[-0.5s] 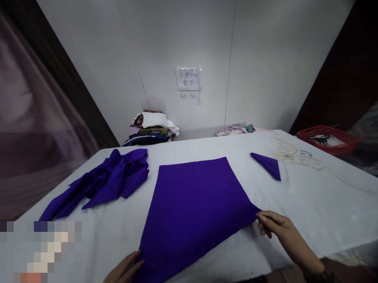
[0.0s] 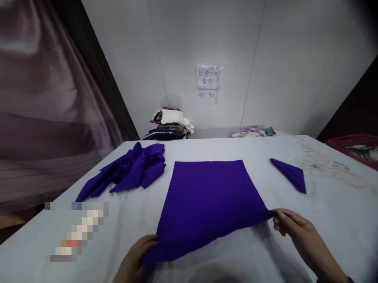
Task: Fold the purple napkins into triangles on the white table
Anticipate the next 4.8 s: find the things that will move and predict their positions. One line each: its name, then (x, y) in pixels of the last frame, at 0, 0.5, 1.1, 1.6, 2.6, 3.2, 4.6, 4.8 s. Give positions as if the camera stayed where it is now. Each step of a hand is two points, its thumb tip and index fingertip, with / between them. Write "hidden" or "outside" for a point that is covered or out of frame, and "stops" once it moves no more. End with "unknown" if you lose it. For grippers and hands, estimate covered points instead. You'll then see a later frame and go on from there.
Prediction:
purple napkin: (209, 204) (212, 220) (209, 188) (206, 187) stops
left hand: (147, 255)/(157, 244) (148, 258)/(155, 255) (172, 180)/(172, 184) (172, 170)/(172, 176) (173, 170)/(172, 174) (172, 171)/(171, 172) (199, 186)/(196, 177) (198, 186)/(196, 177)
right hand: (278, 213)/(271, 213) (289, 231)/(285, 242) (243, 167)/(242, 171) (238, 164)/(238, 168) (236, 163)/(238, 167) (237, 163)/(239, 164) (224, 177)/(227, 169) (193, 211)/(196, 191)

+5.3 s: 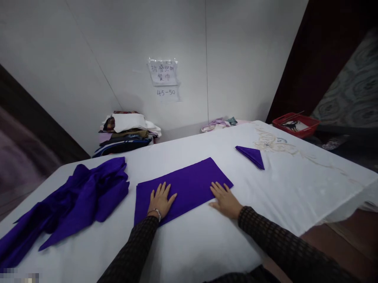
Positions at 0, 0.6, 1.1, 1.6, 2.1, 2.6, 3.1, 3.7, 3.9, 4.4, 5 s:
right hand: (209, 205)/(209, 188) (216, 199)/(215, 185) unknown

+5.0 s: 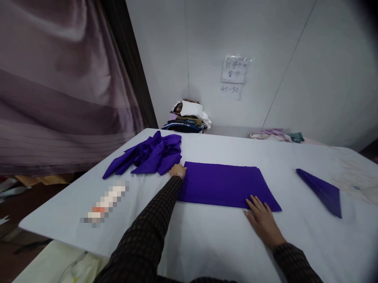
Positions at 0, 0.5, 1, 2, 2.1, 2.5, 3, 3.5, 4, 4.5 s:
left hand: (186, 168)/(183, 169) (192, 180)/(189, 172) (194, 182)/(190, 172) (193, 183)/(189, 173) (193, 182)/(190, 173) (193, 183)/(190, 174) (200, 184)/(197, 173) unknown
right hand: (246, 212)/(245, 200) (242, 209)/(242, 197) (251, 186)/(255, 180) (261, 176)/(260, 178) (262, 176)/(261, 178) (263, 177)/(262, 178) (225, 184)/(228, 174) (253, 177)/(258, 172) (222, 173)/(225, 165) (233, 182)/(236, 172)

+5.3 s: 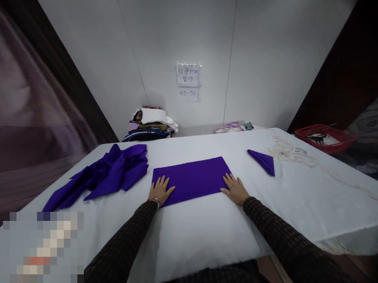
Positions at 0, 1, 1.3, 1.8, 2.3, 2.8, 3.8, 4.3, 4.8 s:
left hand: (172, 187)/(168, 178) (198, 185)/(188, 177) (170, 192)/(158, 187) (153, 187)/(149, 187) (159, 175)/(155, 176) (158, 173)/(156, 175) (165, 193)/(164, 188) (152, 205)/(159, 202) (157, 218)/(165, 216)
right hand: (221, 189)/(223, 177) (223, 190)/(224, 178) (223, 190)/(224, 179) (223, 191)/(224, 179) (224, 192)/(225, 180) (224, 192)/(225, 179) (222, 190)/(223, 179) (221, 190)/(223, 178) (167, 225)/(165, 204)

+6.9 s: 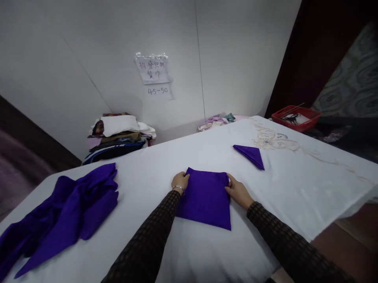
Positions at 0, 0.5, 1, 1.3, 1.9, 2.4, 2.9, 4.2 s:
left hand: (188, 174)/(188, 178) (189, 174)/(188, 177) (189, 174)/(189, 177) (188, 173)/(186, 171) (205, 190)/(204, 178) (204, 189)/(203, 178) (239, 234)/(233, 204) (189, 219)/(176, 205)
right hand: (227, 188)/(226, 174) (229, 185)/(228, 173) (230, 185)/(228, 173) (229, 185)/(226, 175) (207, 197)/(209, 180) (214, 190)/(217, 175) stops

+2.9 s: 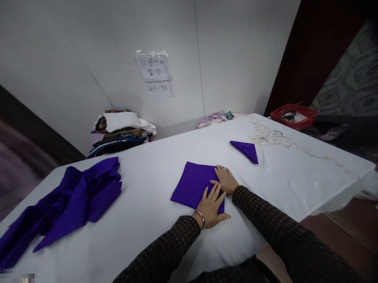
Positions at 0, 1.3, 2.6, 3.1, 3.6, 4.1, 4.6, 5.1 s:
purple napkin: (199, 187) (199, 187) (199, 187) (199, 187) (194, 192) (172, 205) stops
left hand: (231, 219)/(227, 193) (186, 207)/(175, 195) (193, 171)/(186, 167) (187, 184)/(183, 177) (173, 193)/(172, 194) (183, 222)/(177, 207) (212, 243)/(204, 215) (213, 245)/(204, 217)
right hand: (211, 180)/(214, 169) (211, 180)/(215, 169) (210, 182)/(214, 169) (210, 181)/(214, 169) (201, 184)/(205, 171) (182, 191)/(185, 178) (192, 209)/(190, 192) (187, 192)/(188, 177)

